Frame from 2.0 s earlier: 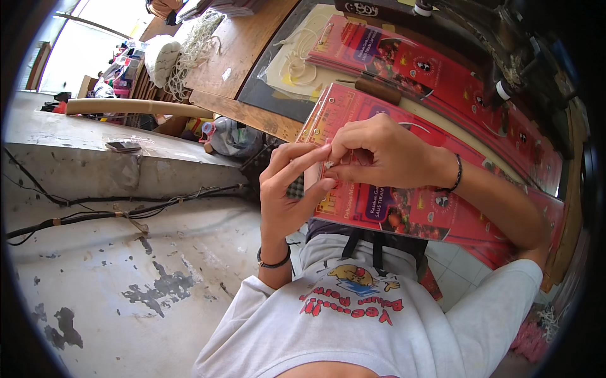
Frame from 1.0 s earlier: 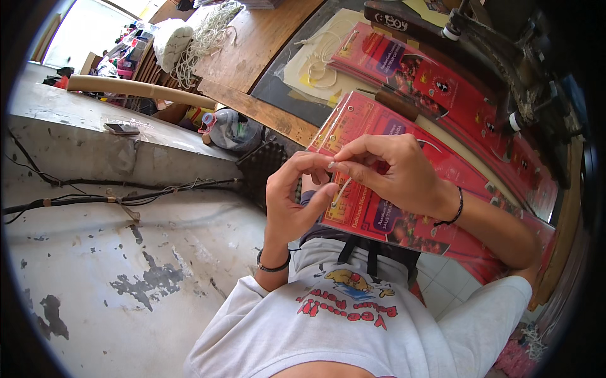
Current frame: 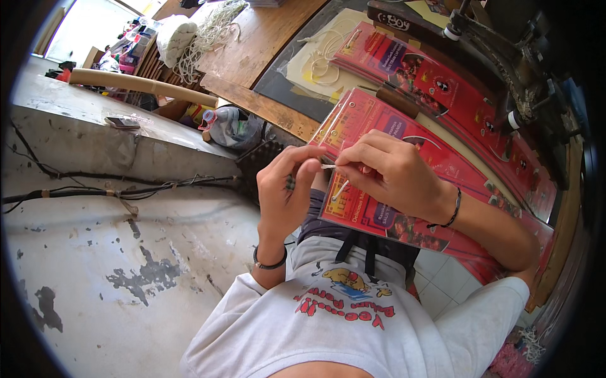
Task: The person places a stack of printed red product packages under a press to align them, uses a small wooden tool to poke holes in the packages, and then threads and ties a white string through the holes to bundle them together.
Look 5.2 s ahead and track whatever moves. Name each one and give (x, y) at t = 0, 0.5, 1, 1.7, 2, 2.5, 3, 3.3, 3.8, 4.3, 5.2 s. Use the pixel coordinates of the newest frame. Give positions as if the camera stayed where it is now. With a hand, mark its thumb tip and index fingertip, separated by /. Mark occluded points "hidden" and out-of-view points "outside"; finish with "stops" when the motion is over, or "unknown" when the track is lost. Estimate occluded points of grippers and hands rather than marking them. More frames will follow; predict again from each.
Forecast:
red printed package strip: (412, 225) (415, 226) (414, 223) (413, 223) (413, 221) (412, 223) (412, 223) (414, 222) (416, 221) (412, 223) (403, 243)
white string: (339, 181) (343, 186) (351, 187) (351, 183) (354, 187) (353, 188) (355, 186) (352, 192) (355, 186) (353, 190) (351, 217)
left hand: (319, 159)/(319, 150) (326, 169)/(328, 159) (331, 169)/(331, 159) (325, 161)/(325, 152) (332, 163)/(326, 154) (331, 162)/(327, 154) (330, 162)/(327, 156) (331, 165)/(328, 156) (334, 165)/(330, 157) (323, 172)/(327, 170) (337, 201)/(344, 177)
right hand: (346, 170)/(349, 163) (343, 169)/(349, 163) (347, 160)/(358, 162) (346, 161)/(352, 154) (350, 161)/(347, 150) (347, 159)/(347, 149) (351, 162)/(347, 151) (347, 172)/(343, 160) (347, 160)/(349, 150) (346, 161)/(348, 157) (361, 196)/(346, 181)

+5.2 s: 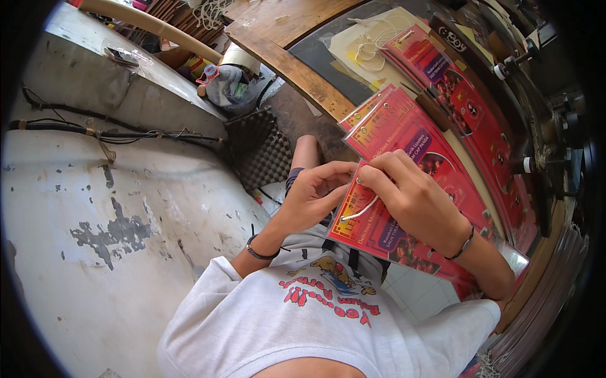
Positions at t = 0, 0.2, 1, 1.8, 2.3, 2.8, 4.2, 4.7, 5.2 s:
red printed package strip: (409, 246) (409, 244) (410, 240) (423, 240) (430, 239) (487, 254) (519, 219) (524, 215) (524, 216)
white string: (363, 209) (363, 208) (348, 194) (338, 196) (337, 188) (447, 203) (449, 163) (448, 179) (469, 158)
left hand: (350, 189)/(360, 167) (349, 187)/(360, 170) (336, 167)/(340, 165) (345, 192)/(357, 189) (318, 194)/(326, 210) (434, 229)/(435, 221) (472, 167)/(456, 168) (453, 168)/(436, 164) (504, 131)/(472, 110)
right hand: (380, 190)/(370, 172) (378, 193)/(368, 174) (375, 177)/(369, 159) (368, 181)/(364, 164) (371, 194)/(374, 183) (470, 185)/(473, 181) (444, 187)/(456, 179) (462, 190)/(477, 181) (453, 192)/(474, 182)

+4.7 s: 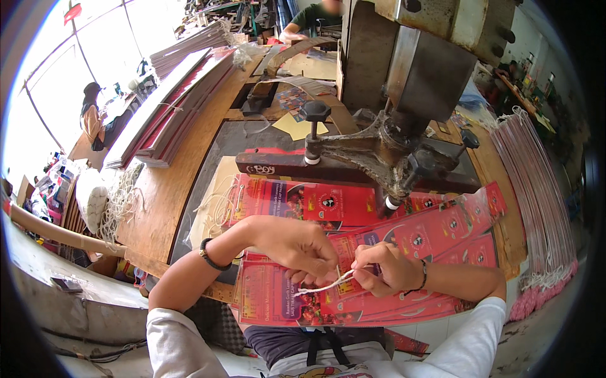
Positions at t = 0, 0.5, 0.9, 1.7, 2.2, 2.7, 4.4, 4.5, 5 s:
white string: (331, 283) (328, 263) (338, 273) (350, 249) (336, 259) (337, 266) (344, 261) stops
left hand: (328, 275)/(315, 280) (332, 226)/(300, 231) (335, 245)/(325, 262) (342, 257)/(348, 251) (340, 250)/(344, 242) (338, 257)/(347, 251) (344, 227)/(344, 232) (344, 227)/(345, 233) (341, 219)/(351, 213)
right hand: (353, 276)/(355, 264) (347, 283)/(352, 269) (347, 277)/(344, 268) (351, 266)/(351, 260) (344, 273)/(340, 266) (341, 267)/(361, 258) (354, 249)/(348, 244) (353, 250)/(347, 244) (354, 245)/(341, 234)

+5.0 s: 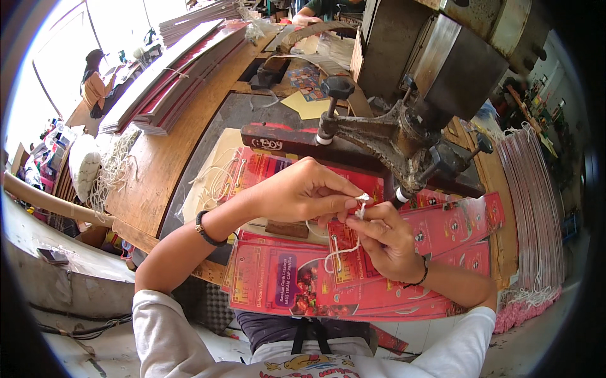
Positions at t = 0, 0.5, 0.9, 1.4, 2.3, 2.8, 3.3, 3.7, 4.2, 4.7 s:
white string: (348, 246) (335, 243) (336, 244) (326, 242) (321, 237) stops
left hand: (348, 206)/(358, 201) (347, 222)/(358, 216) (347, 236)/(358, 229) (344, 229)/(346, 223) (348, 231)/(344, 226) (347, 240)/(344, 236) (350, 239)/(338, 239) (349, 238)/(334, 240) (343, 228)/(333, 234) (341, 232)/(334, 238)
right hand: (357, 235)/(347, 221) (352, 238)/(367, 205) (349, 239)/(359, 210) (349, 240)/(361, 219) (349, 233)/(362, 223) (353, 232)/(358, 216) (347, 236)/(353, 223) (349, 235)/(354, 223) (351, 234)/(358, 209) (354, 231)/(359, 214)

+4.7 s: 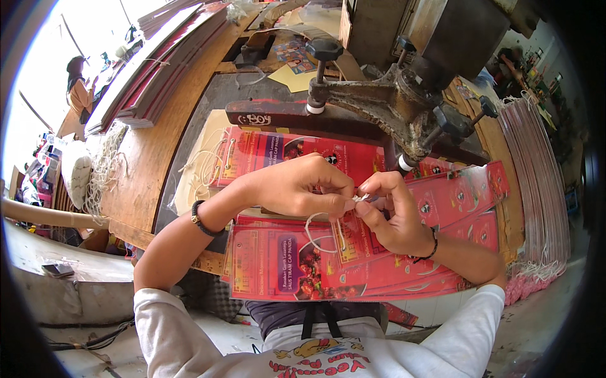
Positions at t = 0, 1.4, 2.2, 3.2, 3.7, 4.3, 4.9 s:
red printed package strip: (431, 206) (436, 204) (438, 208) (426, 200) (428, 211) (431, 228) (433, 212)
white string: (320, 217) (320, 221) (326, 211) (361, 212) (365, 198) (370, 198) (359, 195)
left hand: (343, 208)/(336, 214) (349, 204)/(341, 205) (355, 202)/(350, 211) (347, 208)/(349, 210) (350, 199)/(351, 199) (349, 215)/(355, 209) (350, 199)/(358, 176)
right hand: (358, 206)/(362, 187) (351, 212)/(356, 191) (358, 201)/(361, 192) (361, 211)/(368, 201) (369, 202)/(373, 190) (379, 195)/(379, 185) (363, 194)/(363, 185)

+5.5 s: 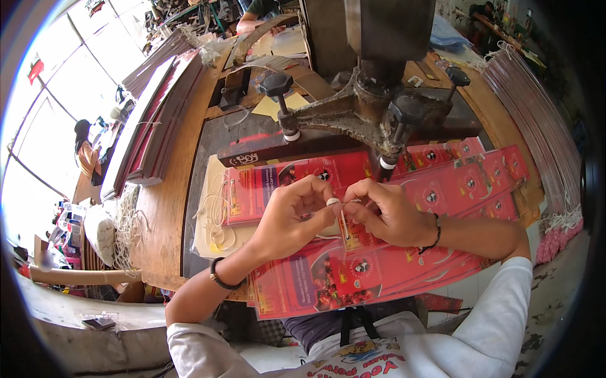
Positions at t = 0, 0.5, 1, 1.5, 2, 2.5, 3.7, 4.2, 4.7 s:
red printed package strip: (434, 198) (432, 198) (429, 198) (427, 198) (428, 199) (431, 203) (428, 216) stops
white string: (336, 208) (340, 207) (339, 202) (342, 204) (347, 207) (349, 217) (339, 228) (339, 230) (337, 238)
left hand: (338, 206)/(332, 202) (340, 208)/(341, 204) (337, 202)/(340, 198) (341, 205)/(346, 200) (344, 207)/(341, 193) (339, 220)/(340, 208) (337, 219)/(339, 211) (335, 215)/(335, 208) (330, 225)/(333, 217)
right hand: (348, 211)/(347, 198) (348, 219)/(351, 207) (351, 216)/(343, 206) (353, 214)/(345, 206) (350, 217)/(348, 204) (352, 220)/(354, 208) (351, 229)/(350, 220) (349, 220)/(343, 207) (350, 215)/(350, 208)

